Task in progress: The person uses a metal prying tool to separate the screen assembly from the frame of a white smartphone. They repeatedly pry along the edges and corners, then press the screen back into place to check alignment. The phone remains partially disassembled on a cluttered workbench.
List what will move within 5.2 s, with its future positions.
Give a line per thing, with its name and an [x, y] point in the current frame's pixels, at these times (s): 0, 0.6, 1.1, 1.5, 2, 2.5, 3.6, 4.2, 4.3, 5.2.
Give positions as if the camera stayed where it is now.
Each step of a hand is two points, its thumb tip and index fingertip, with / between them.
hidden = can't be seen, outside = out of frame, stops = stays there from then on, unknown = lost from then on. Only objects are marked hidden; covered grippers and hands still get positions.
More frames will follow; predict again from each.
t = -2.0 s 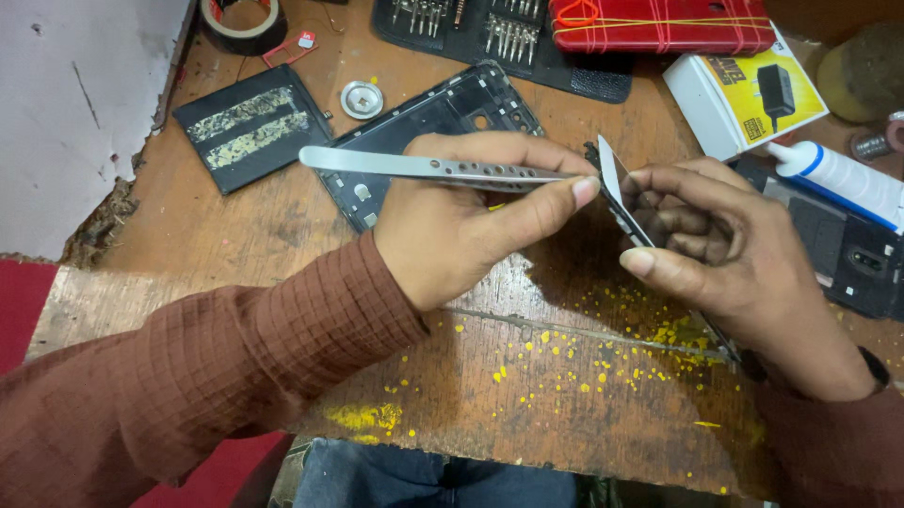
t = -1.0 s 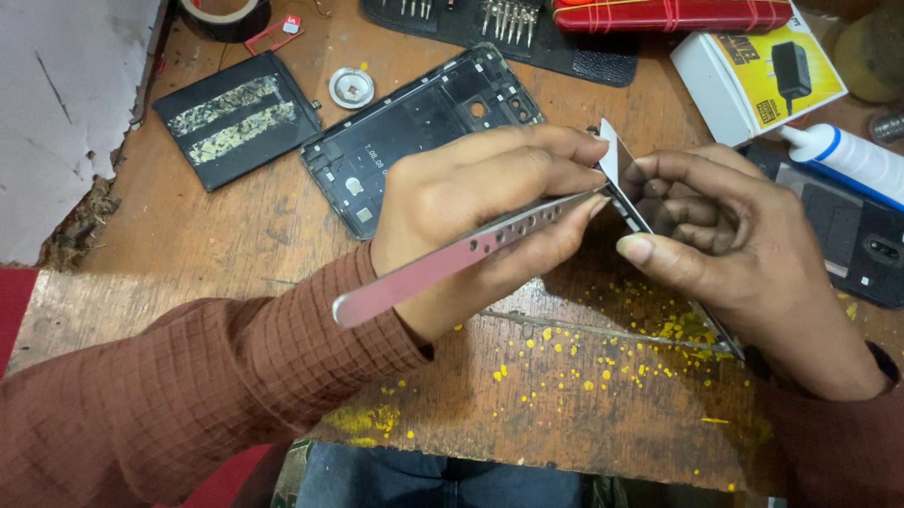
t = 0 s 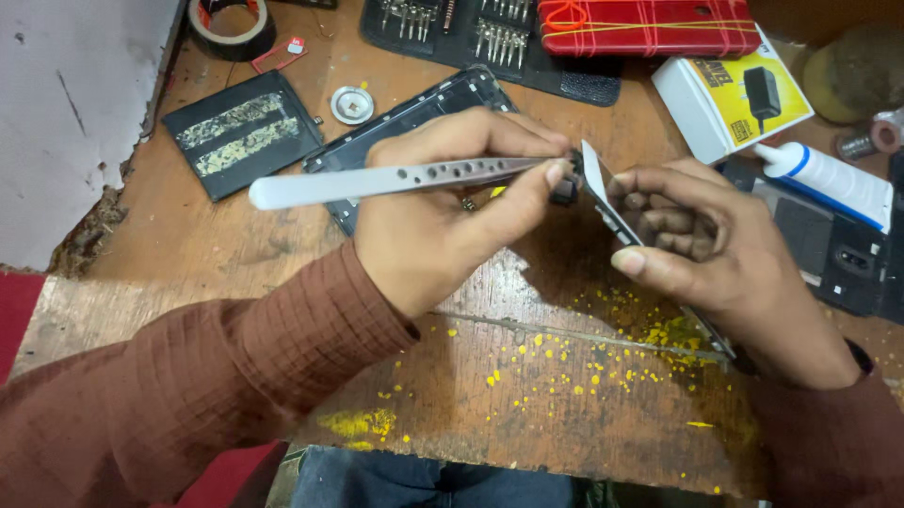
metal tweezers: [412, 178] [451, 216] [457, 228] [437, 167] [458, 145] [410, 179] [428, 143] [442, 169] [440, 171] [441, 190]
white smartphone: [644, 247] [651, 249] [644, 249] [646, 248] [637, 268] [662, 267] [651, 258] [653, 253] [652, 253] [663, 265]
left hand: [547, 180]/[557, 154] [575, 226]/[566, 203] [565, 215]/[547, 201] [552, 205]/[544, 199] [535, 167]/[533, 164] [555, 220]/[540, 207] [540, 210]/[526, 194] [555, 221]/[530, 210] [558, 218]/[532, 208] [564, 246]/[543, 234]
right hand: [619, 257]/[613, 194] [623, 262]/[622, 193] [612, 271]/[623, 191] [614, 275]/[620, 190] [620, 295]/[602, 200] [644, 288]/[622, 189] [640, 281]/[616, 189] [636, 288]/[619, 184] [633, 289]/[618, 183] [645, 282]/[621, 182]

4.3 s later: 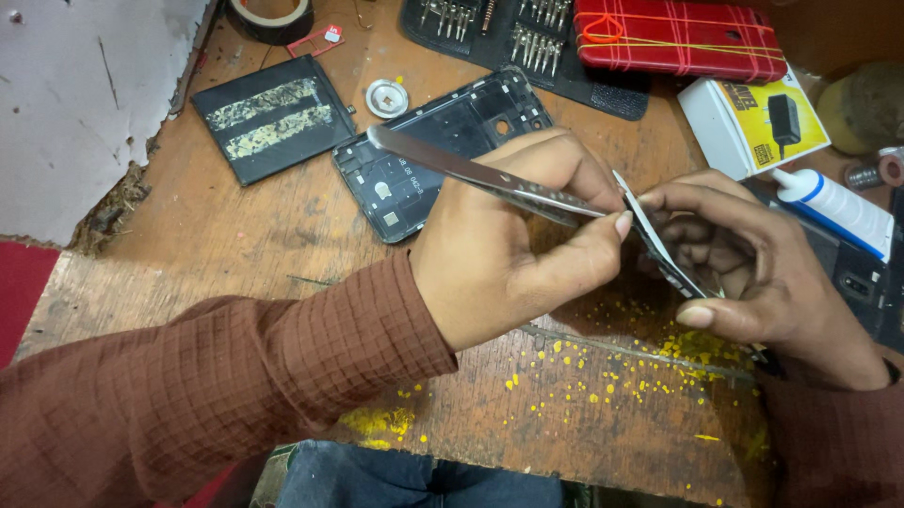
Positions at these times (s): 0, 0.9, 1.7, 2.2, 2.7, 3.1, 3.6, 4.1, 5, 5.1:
metal tweezers: [494, 179] [501, 200] [507, 244] [497, 206] [487, 211] [487, 222] [486, 244] [499, 261] [506, 271] [519, 282]
left hand: [616, 237]/[587, 225] [628, 267]/[607, 253] [633, 274]/[602, 256] [603, 238]/[588, 214] [615, 260]/[593, 248] [625, 260]/[606, 251] [616, 260]/[596, 244] [631, 274]/[602, 252] [616, 282]/[601, 258] [630, 285]/[617, 253]
right hand: [665, 310]/[649, 203] [677, 304]/[650, 202] [670, 304]/[645, 205] [663, 310]/[641, 209] [659, 313]/[642, 210] [656, 303]/[643, 212] [650, 301]/[639, 215] [649, 292]/[640, 214] [644, 288]/[644, 208] [638, 291]/[640, 209]

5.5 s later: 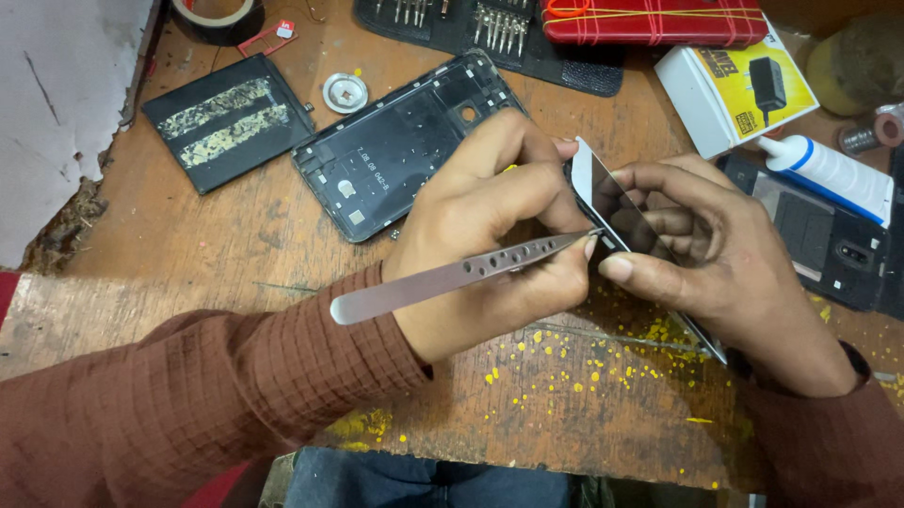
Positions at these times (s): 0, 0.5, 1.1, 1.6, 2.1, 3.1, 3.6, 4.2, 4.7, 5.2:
metal tweezers: [469, 270] [472, 280] [455, 259] [443, 260] [447, 265] [442, 259] [464, 277] [468, 279] [459, 263] [437, 256]
left hand: [581, 261]/[558, 235] [585, 254]/[559, 226] [568, 213]/[537, 208] [566, 227]/[536, 212] [566, 230]/[536, 216] [568, 237]/[534, 225] [569, 242]/[538, 226] [560, 226]/[533, 224] [565, 230]/[532, 223] [551, 219]/[517, 214]
right hand: [611, 268]/[613, 186] [609, 267]/[612, 188] [610, 268]/[614, 189] [618, 264]/[610, 193] [619, 263]/[609, 194] [616, 263]/[611, 190] [609, 271]/[610, 190] [607, 273]/[610, 192] [612, 272]/[611, 200] [622, 278]/[609, 210]

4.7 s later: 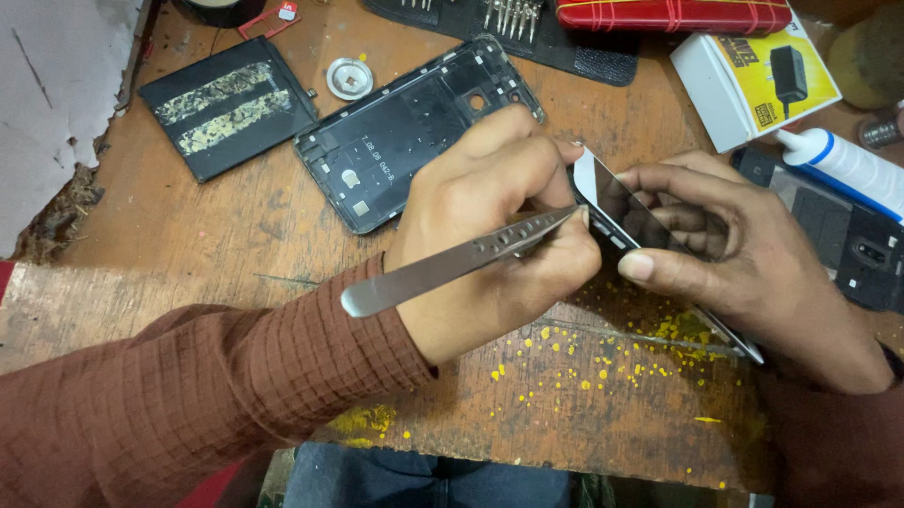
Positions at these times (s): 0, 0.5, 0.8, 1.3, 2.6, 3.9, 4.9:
metal tweezers: [466, 257] [443, 249] [431, 230] [453, 254] [460, 270] [471, 285] [487, 289]
left hand: [579, 223]/[545, 216] [564, 212]/[528, 206] [573, 221]/[534, 211] [577, 231]/[542, 212] [586, 242]/[546, 230] [580, 241]/[542, 229] [591, 244]/[548, 227]
right hand: [623, 267]/[623, 192] [633, 273]/[620, 202] [645, 257]/[620, 194] [635, 263]/[619, 194] [626, 260]/[620, 189] [625, 257]/[623, 186] [647, 250]/[619, 187]

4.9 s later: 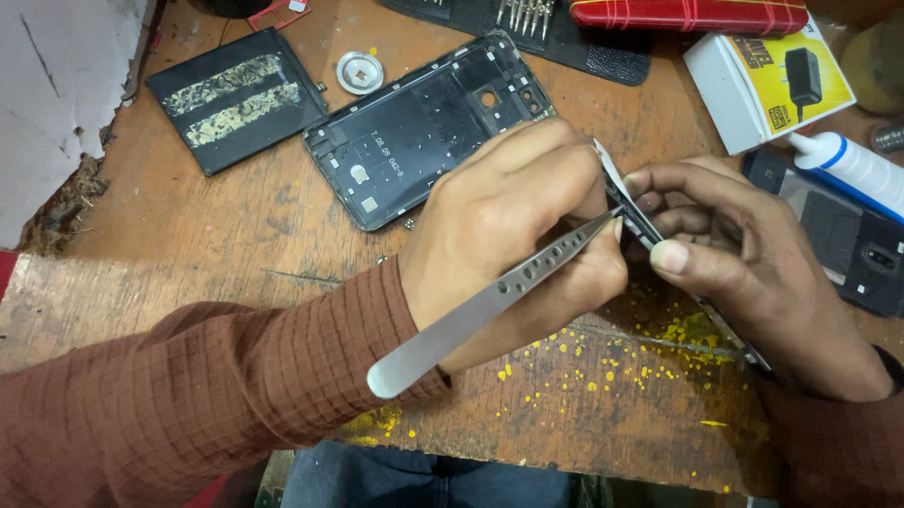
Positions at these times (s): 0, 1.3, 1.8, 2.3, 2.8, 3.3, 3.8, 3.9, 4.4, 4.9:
metal tweezers: [500, 292] [491, 296] [502, 303] [502, 304] [502, 301] [486, 277] [492, 285] [494, 286] [506, 308] [508, 314]
left hand: [609, 248]/[566, 229] [608, 254]/[566, 234] [617, 265]/[573, 242] [606, 259]/[570, 237] [612, 260]/[562, 247] [622, 255]/[570, 243] [620, 252]/[569, 247] [622, 255]/[565, 251] [610, 247]/[571, 233] [621, 263]/[584, 246]
right hand: [662, 253]/[633, 187] [666, 253]/[634, 185] [644, 258]/[633, 188] stops

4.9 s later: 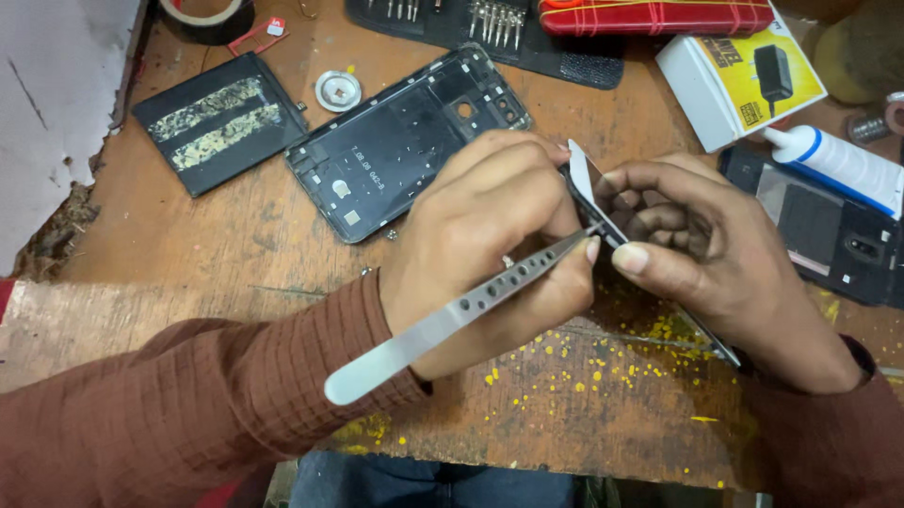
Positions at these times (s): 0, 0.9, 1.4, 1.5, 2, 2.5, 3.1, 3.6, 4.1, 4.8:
metal tweezers: [463, 308] [470, 311] [476, 319] [476, 315] [486, 324] [431, 276] [475, 366] stops
white smartphone: [643, 251] [641, 249] [642, 252] [643, 252] [641, 250] [644, 245] [687, 253] [681, 278] [698, 301] [703, 314]
left hand: [585, 258]/[546, 242] [581, 278]/[560, 250] [587, 288]/[569, 250] [585, 291]/[568, 254] [588, 296]/[566, 258] [574, 248]/[536, 232] [536, 293]/[535, 278] [582, 289]/[590, 240] [569, 341]/[587, 302] [572, 347]/[596, 297]
right hand: [619, 253]/[607, 190] [614, 257]/[611, 188] [628, 279]/[610, 188] [625, 279]/[612, 187] [615, 272]/[611, 185] [625, 268]/[619, 176] [670, 289]/[635, 191] [649, 312]/[621, 219] [665, 359]/[621, 247] [678, 374]/[614, 260]

